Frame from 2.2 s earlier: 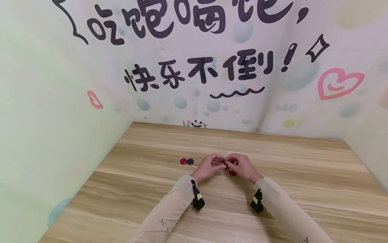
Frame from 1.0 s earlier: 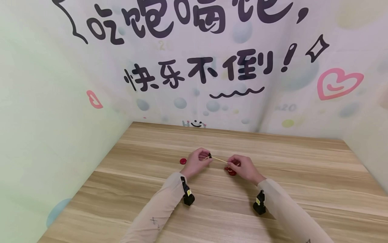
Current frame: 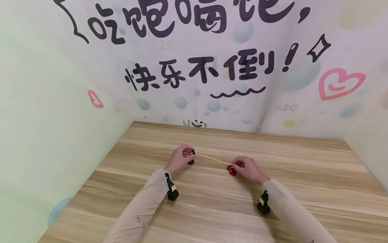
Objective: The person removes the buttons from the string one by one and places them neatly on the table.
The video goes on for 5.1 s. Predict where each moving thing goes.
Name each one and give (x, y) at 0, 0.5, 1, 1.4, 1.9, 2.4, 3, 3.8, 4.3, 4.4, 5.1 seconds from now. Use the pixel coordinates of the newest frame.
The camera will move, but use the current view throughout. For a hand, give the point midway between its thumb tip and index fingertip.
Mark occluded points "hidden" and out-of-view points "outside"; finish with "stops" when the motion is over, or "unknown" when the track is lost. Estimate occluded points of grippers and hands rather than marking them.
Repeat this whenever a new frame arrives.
yellow string: (213, 159) (213, 164) (213, 164) (213, 164) (213, 164) (213, 165) (215, 167) (220, 164) stops
black button: (193, 152) (184, 153) (178, 157) (176, 160) stops
left hand: (194, 152) (186, 153) (180, 158) (178, 160) (179, 159) (182, 155) (210, 156) (223, 164) (219, 162) stops
right hand: (231, 166) (232, 166) (231, 166) (231, 166) (231, 166) (229, 164) (223, 162) (222, 162) (225, 166) (224, 167) (223, 169)

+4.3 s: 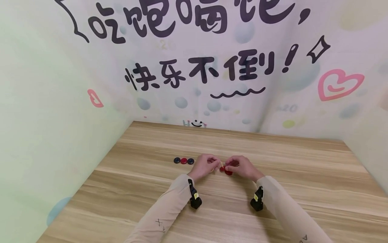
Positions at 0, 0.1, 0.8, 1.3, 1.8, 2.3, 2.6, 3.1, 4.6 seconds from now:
yellow string: (220, 164) (220, 164) (220, 164) (219, 163) (219, 164) (219, 163) (219, 163) (219, 164) (224, 171)

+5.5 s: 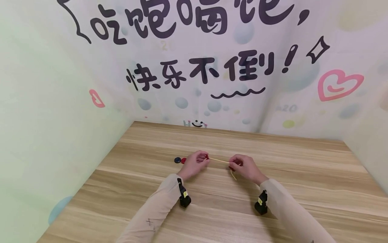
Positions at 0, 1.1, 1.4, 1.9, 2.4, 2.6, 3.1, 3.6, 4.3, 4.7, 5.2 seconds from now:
yellow string: (221, 161) (215, 160) (218, 169) (218, 169) (218, 169) (218, 169) (218, 170) (218, 170) (221, 167) (225, 168) (227, 169)
red button: (207, 157) (185, 156) (178, 156) (172, 158) stops
left hand: (208, 157) (187, 157) (180, 157) (173, 158) (172, 159) (172, 159) (172, 156) (190, 154) (217, 160) (225, 161) (226, 163)
right hand: (229, 164) (237, 163) (238, 163) (238, 163) (238, 163) (238, 163) (237, 164) (232, 163) (227, 163) stops

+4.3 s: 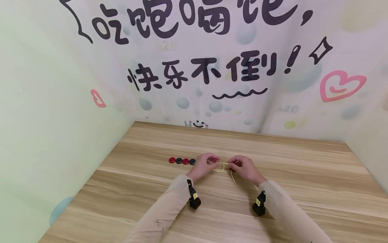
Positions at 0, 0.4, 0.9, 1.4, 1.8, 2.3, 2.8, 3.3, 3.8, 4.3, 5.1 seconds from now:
left hand: (219, 161) (227, 162) (228, 164) (226, 164) (223, 162) (224, 160) (224, 160) (226, 160) (222, 161) (219, 162) (216, 163)
right hand: (228, 164) (227, 164) (227, 163) (228, 163) (229, 170) (226, 170) (225, 167) (223, 165) (224, 168) (226, 171) (230, 175)

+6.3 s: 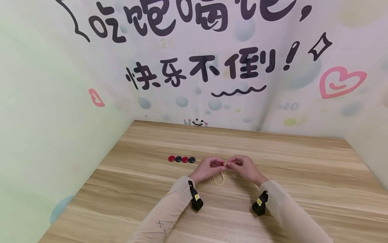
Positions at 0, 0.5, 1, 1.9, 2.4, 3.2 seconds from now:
yellow string: (222, 178) (224, 163) (227, 163) (231, 168) (234, 168) (235, 168)
red button: (222, 164) (213, 161) (202, 157) (189, 157) (182, 157) (165, 156)
left hand: (223, 165) (214, 161) (203, 158) (191, 159) (184, 158) (167, 156)
right hand: (226, 164) (237, 166) (251, 169) (258, 169) (264, 171) (265, 171)

